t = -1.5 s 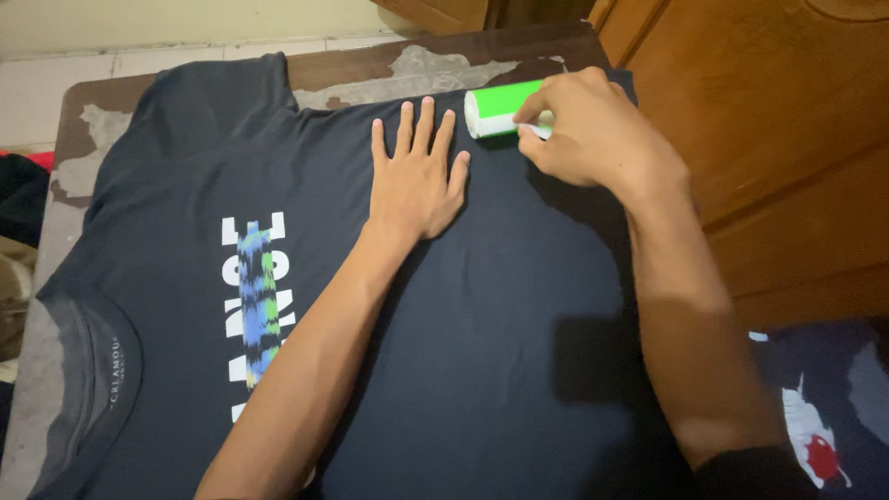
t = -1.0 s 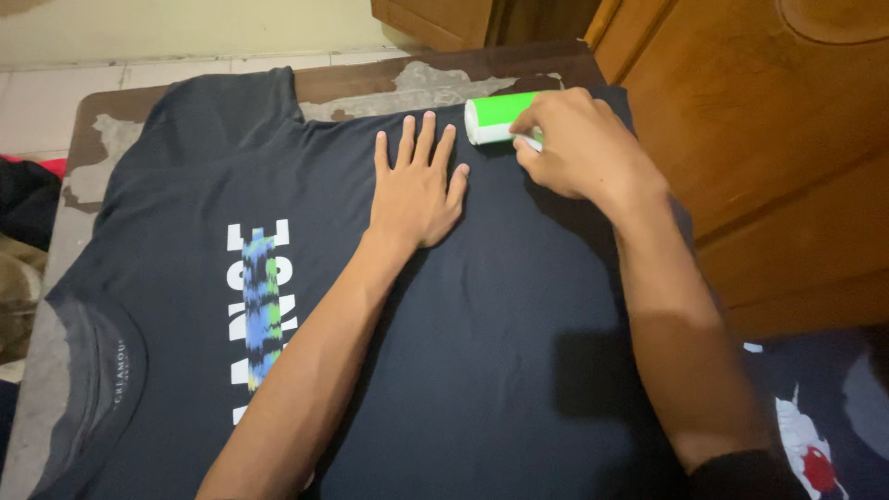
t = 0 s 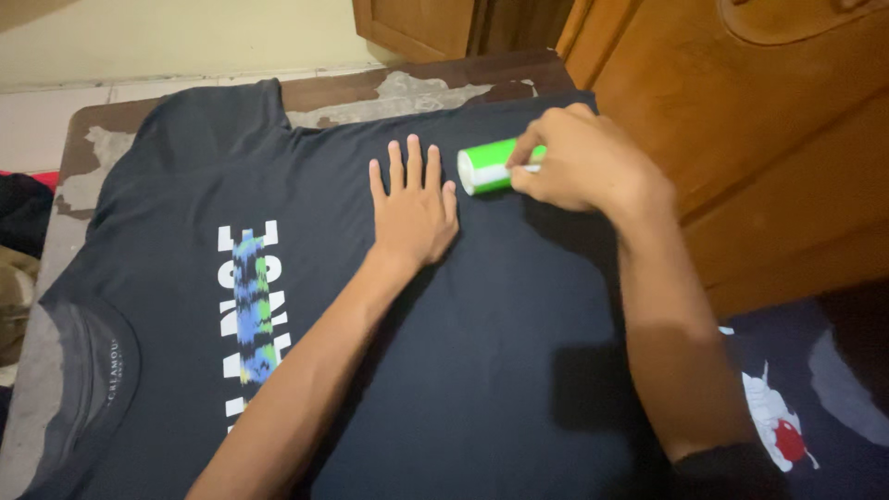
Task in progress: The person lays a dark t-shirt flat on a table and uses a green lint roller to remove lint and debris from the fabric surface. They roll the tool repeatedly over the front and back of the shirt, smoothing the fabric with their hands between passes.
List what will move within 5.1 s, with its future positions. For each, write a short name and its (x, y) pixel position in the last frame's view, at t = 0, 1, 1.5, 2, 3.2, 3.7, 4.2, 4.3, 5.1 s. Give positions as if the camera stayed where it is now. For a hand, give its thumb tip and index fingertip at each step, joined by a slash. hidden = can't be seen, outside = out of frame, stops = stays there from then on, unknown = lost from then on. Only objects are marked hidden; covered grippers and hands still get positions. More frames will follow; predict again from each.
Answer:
green and white lint roller: (499, 165) (533, 290) (571, 355) (619, 353) (620, 285) (622, 267) (597, 209) (605, 224) (596, 209)
left hand: (451, 188)/(432, 145) (474, 269)/(467, 221) (489, 309)/(489, 264) (542, 368)/(525, 299) (624, 389)/(617, 376) (648, 401)/(667, 381) (605, 341)/(598, 334) (578, 314)/(574, 305) (531, 239)/(507, 188)
right hand: (522, 178)/(518, 159) (567, 310)/(557, 287) (593, 408)/(578, 383) (638, 403)/(629, 379) (641, 328)/(636, 302) (652, 307)/(643, 276) (616, 245)/(612, 225) (630, 261)/(626, 240) (634, 234)/(627, 213)

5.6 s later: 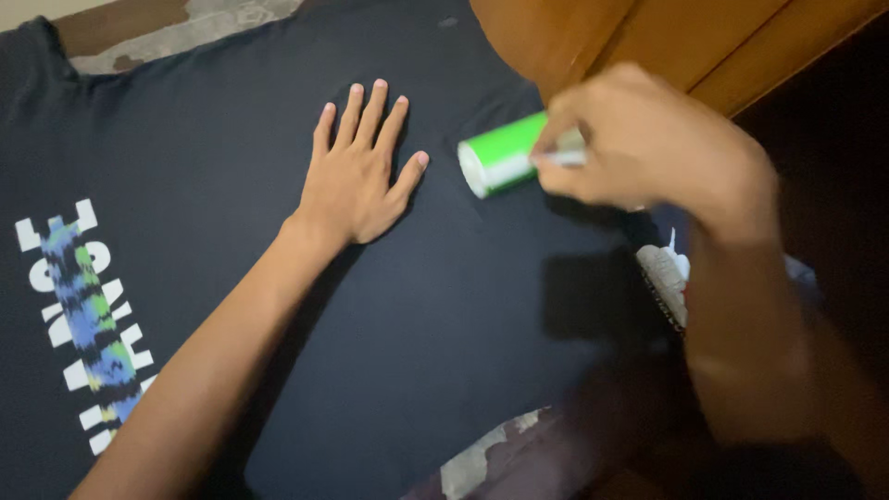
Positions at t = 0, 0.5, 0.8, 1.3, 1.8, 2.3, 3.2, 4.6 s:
green and white lint roller: (507, 154) (493, 104) (465, 45) (445, 9) (440, 4) (443, 20) (475, 103) (460, 124)
left hand: (419, 159)/(396, 101) (426, 150)/(408, 89) (429, 154)/(412, 91) (429, 150)/(406, 86) (419, 150)/(378, 86) (404, 144)/(377, 89) (404, 142)/(369, 85) (390, 164)/(399, 132)
right hand: (568, 171)/(555, 152) (539, 109)/(530, 88) (492, 68)/(489, 36) (472, 42)/(469, 7) (456, 35)/(449, 4) (457, 45)/(450, 24) (513, 95)/(512, 78) (476, 154)/(471, 129)

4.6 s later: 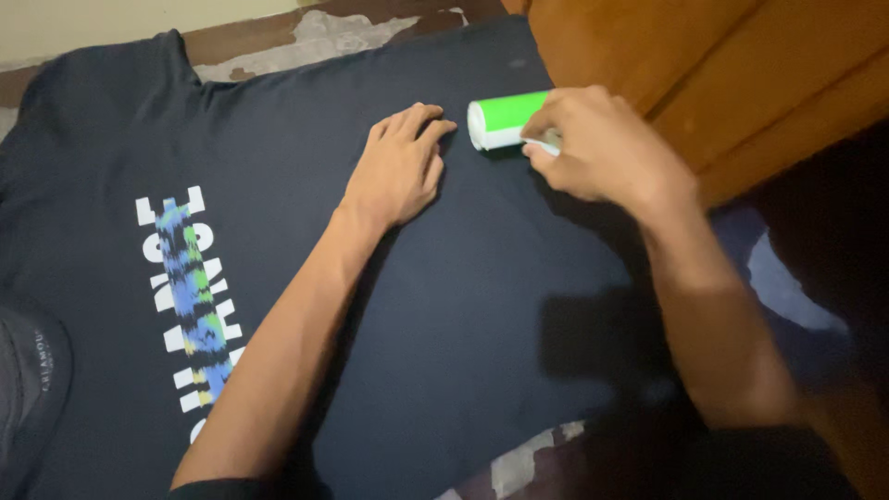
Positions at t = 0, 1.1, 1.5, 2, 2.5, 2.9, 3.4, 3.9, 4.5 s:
green and white lint roller: (511, 121) (514, 161) (508, 194) (518, 260) (533, 294) (531, 284) (484, 258) (486, 251) (480, 225)
left hand: (436, 157)/(447, 129) (436, 197)/(428, 153) (441, 229)/(426, 173) (451, 294)/(432, 236) (458, 302)/(441, 244) (459, 304)/(433, 244) (425, 279)/(412, 235) (424, 268)/(403, 223) (427, 241)/(404, 200)
right hand: (524, 150)/(521, 126) (530, 197)/(524, 176) (524, 239)/(519, 217) (544, 311)/(533, 283) (562, 344)/(549, 316) (560, 338)/(553, 313) (510, 311)/(501, 287) (519, 288)/(507, 269) (509, 252)/(497, 230)

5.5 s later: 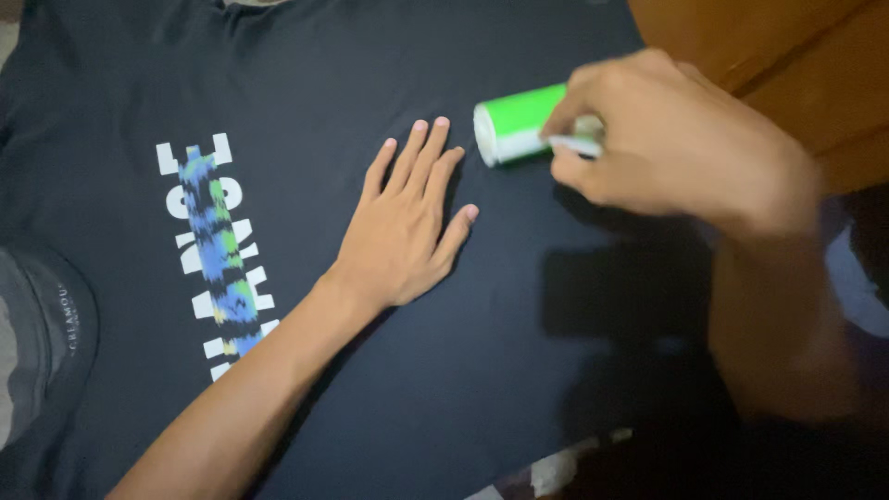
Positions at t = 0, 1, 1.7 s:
green and white lint roller: (526, 125) (484, 6) (337, 87)
left hand: (468, 211)/(450, 150) (475, 221)/(461, 161) (426, 201)/(354, 144)
right hand: (564, 161)/(550, 130) (514, 45)/(505, 19) (389, 128)/(365, 100)

